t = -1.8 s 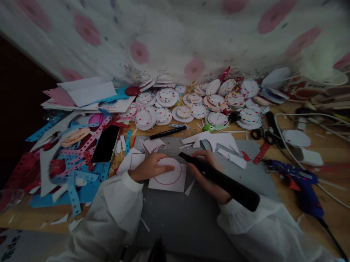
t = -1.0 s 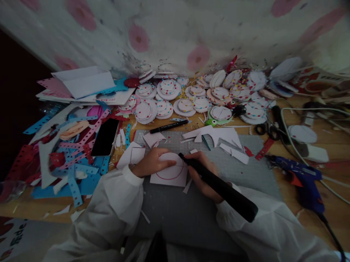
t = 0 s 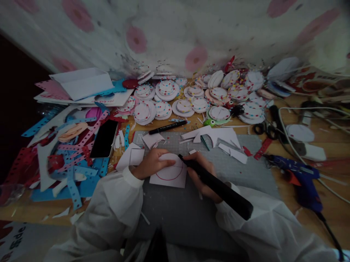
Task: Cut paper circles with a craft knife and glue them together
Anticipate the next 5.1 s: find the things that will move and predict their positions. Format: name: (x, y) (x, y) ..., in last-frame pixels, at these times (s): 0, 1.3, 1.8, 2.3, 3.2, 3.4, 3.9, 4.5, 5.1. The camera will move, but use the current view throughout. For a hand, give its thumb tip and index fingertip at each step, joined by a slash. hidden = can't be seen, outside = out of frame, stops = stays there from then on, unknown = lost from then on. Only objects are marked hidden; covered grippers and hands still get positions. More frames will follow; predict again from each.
black craft knife: (216, 185) (221, 190) (223, 191) (229, 178) (237, 168) (230, 162) (201, 174) (184, 157) (184, 157)
white paper piece with red circle outline: (168, 170) (168, 171) (168, 170) (169, 169) (173, 175) (172, 176) (164, 171) (172, 177) (174, 188)
left hand: (177, 162)/(173, 163) (176, 161)/(174, 162) (176, 160)/(172, 162) (175, 159)/(170, 162) (177, 165)/(167, 167) (176, 167)/(165, 168) (168, 160)/(164, 161) (174, 168)/(170, 168) (175, 177)/(171, 174)
right hand: (189, 169)/(186, 163) (192, 173)/(187, 167) (192, 173)/(187, 167) (198, 167)/(191, 161) (206, 165)/(196, 162) (215, 158)/(206, 158) (199, 159)/(186, 149) (187, 170)/(193, 179) (195, 173)/(197, 185)

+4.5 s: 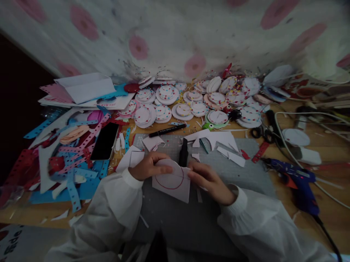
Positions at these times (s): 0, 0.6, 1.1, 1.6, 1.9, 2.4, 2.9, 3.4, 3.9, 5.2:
black craft knife: (183, 159) (183, 159) (183, 159) (183, 169) (192, 167) (198, 162) (190, 166) (190, 167) (193, 173) (189, 170)
white paper piece with red circle outline: (172, 180) (173, 190) (169, 167) (163, 147) (162, 150) (159, 151) (163, 160) (164, 157) stops
left hand: (174, 170)/(170, 171) (175, 179)/(170, 177) (167, 157)/(166, 150) (161, 151)/(162, 147) (159, 150)/(160, 147) (167, 153)/(162, 150) (169, 159)/(165, 162) (168, 157)/(165, 160) (164, 155)/(163, 159) (165, 155)/(162, 159)
right hand: (187, 172)/(193, 181) (195, 176)/(196, 188) (214, 164)/(207, 166) (176, 178)/(177, 166) (188, 167)/(188, 153) (203, 165)/(206, 146) (186, 173)/(183, 157) (187, 176)/(181, 155) (186, 179)/(179, 157) (182, 171)/(177, 156)

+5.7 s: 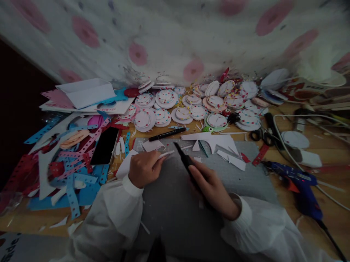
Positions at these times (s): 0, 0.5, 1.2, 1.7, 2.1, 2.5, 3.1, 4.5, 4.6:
black craft knife: (193, 172) (196, 175) (192, 179) (200, 171) (205, 170) (200, 175) (197, 174) (206, 162) (202, 168)
white paper piece with red circle outline: (162, 156) (174, 188) (173, 196) (179, 188) (184, 178) (180, 186) (164, 167) stops
left hand: (164, 157)/(161, 160) (180, 179)/(173, 175) (181, 188)/(175, 179) (180, 182)/(178, 175) (177, 164)/(176, 155) (191, 213)/(184, 154) (175, 183)/(171, 141) (173, 188)/(173, 147) (174, 187)/(173, 147)
right hand: (190, 165)/(183, 159) (185, 170)/(186, 169) (186, 183)/(182, 175) (190, 173)/(189, 164) (194, 171)/(195, 163) (188, 179)/(190, 173) (187, 181)/(192, 173) (195, 167)/(199, 159) (193, 172)/(196, 163)

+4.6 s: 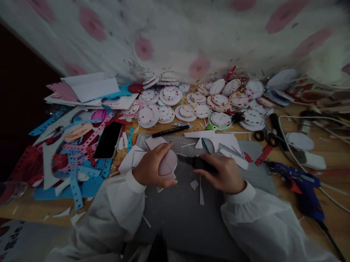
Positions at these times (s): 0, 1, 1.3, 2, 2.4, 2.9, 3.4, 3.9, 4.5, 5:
black craft knife: (205, 165) (195, 178) (195, 177) (195, 178) (202, 172) (195, 180) (196, 179) (193, 179) (190, 180) (202, 172)
white paper piece with red circle outline: (167, 165) (169, 166) (169, 166) (169, 167) (169, 166) (168, 166) (167, 166) (167, 166) (168, 165) (178, 174)
left hand: (176, 183)/(176, 143) (177, 185)/(178, 142) (177, 185)/(177, 142) (178, 187)/(177, 142) (178, 186)/(177, 141) (178, 186)/(177, 141) (177, 186)/(177, 142) (177, 186)/(176, 142) (177, 184)/(176, 142) (185, 195)/(184, 140)
right hand: (195, 169)/(199, 161) (187, 187)/(187, 176) (188, 185)/(190, 175) (188, 187)/(190, 176) (200, 170)/(194, 180) (193, 173)/(193, 185) (195, 173)/(192, 186) (191, 173)/(189, 185) (188, 176)/(188, 185) (188, 170)/(191, 165)

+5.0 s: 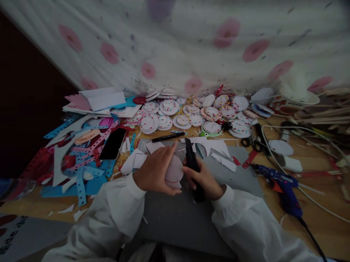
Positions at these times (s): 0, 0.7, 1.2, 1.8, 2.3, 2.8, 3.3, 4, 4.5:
black craft knife: (193, 169) (198, 172) (198, 170) (195, 171) (191, 174) (198, 176) (198, 203) (199, 201) (199, 199)
white paper piece with red circle outline: (173, 171) (178, 158) (177, 156) (176, 158) (172, 172) (172, 182) (174, 188) stops
left hand: (179, 190)/(178, 142) (173, 174)/(178, 171) (168, 171)/(174, 171) (183, 182)/(169, 147) (167, 176)/(177, 170) (161, 190)/(169, 185) (162, 198)/(171, 185) stops
right hand: (181, 167)/(185, 164) (183, 168)/(190, 165) (183, 166)/(191, 163) (181, 169)/(186, 164) (184, 165)/(183, 169) (189, 175)/(190, 175) (193, 206)/(188, 204) (196, 206)/(189, 204) (196, 205)/(190, 201)

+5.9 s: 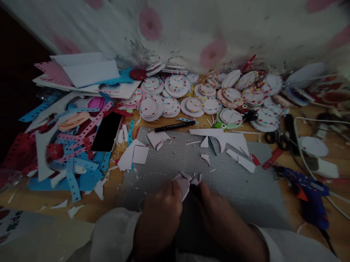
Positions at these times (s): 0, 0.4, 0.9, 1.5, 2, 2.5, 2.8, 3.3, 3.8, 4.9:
black craft knife: (200, 196) (198, 184) (207, 160) (201, 163) (196, 193) (190, 200) (191, 200) (188, 198) (186, 196) (206, 156)
white paper piece with red circle outline: (180, 187) (174, 176) (183, 150) (177, 157) (165, 181) (173, 191) (173, 192) (172, 190) (162, 184) (182, 153)
left hand: (165, 198)/(176, 187) (175, 177)/(174, 179) (169, 142)/(181, 138) (176, 149)/(184, 149) (151, 185)/(166, 221) (161, 203)/(169, 192) (160, 206)/(170, 193) (161, 205)/(170, 192) (157, 188)/(155, 197) (179, 154)/(179, 150)
right hand: (204, 202)/(193, 189) (194, 185)/(192, 183) (200, 161)/(202, 152) (193, 167)/(197, 163) (194, 197)/(188, 186) (201, 213)/(189, 200) (203, 217)/(191, 201) (199, 213)/(188, 196) (198, 209)/(189, 194) (192, 157)/(198, 150)

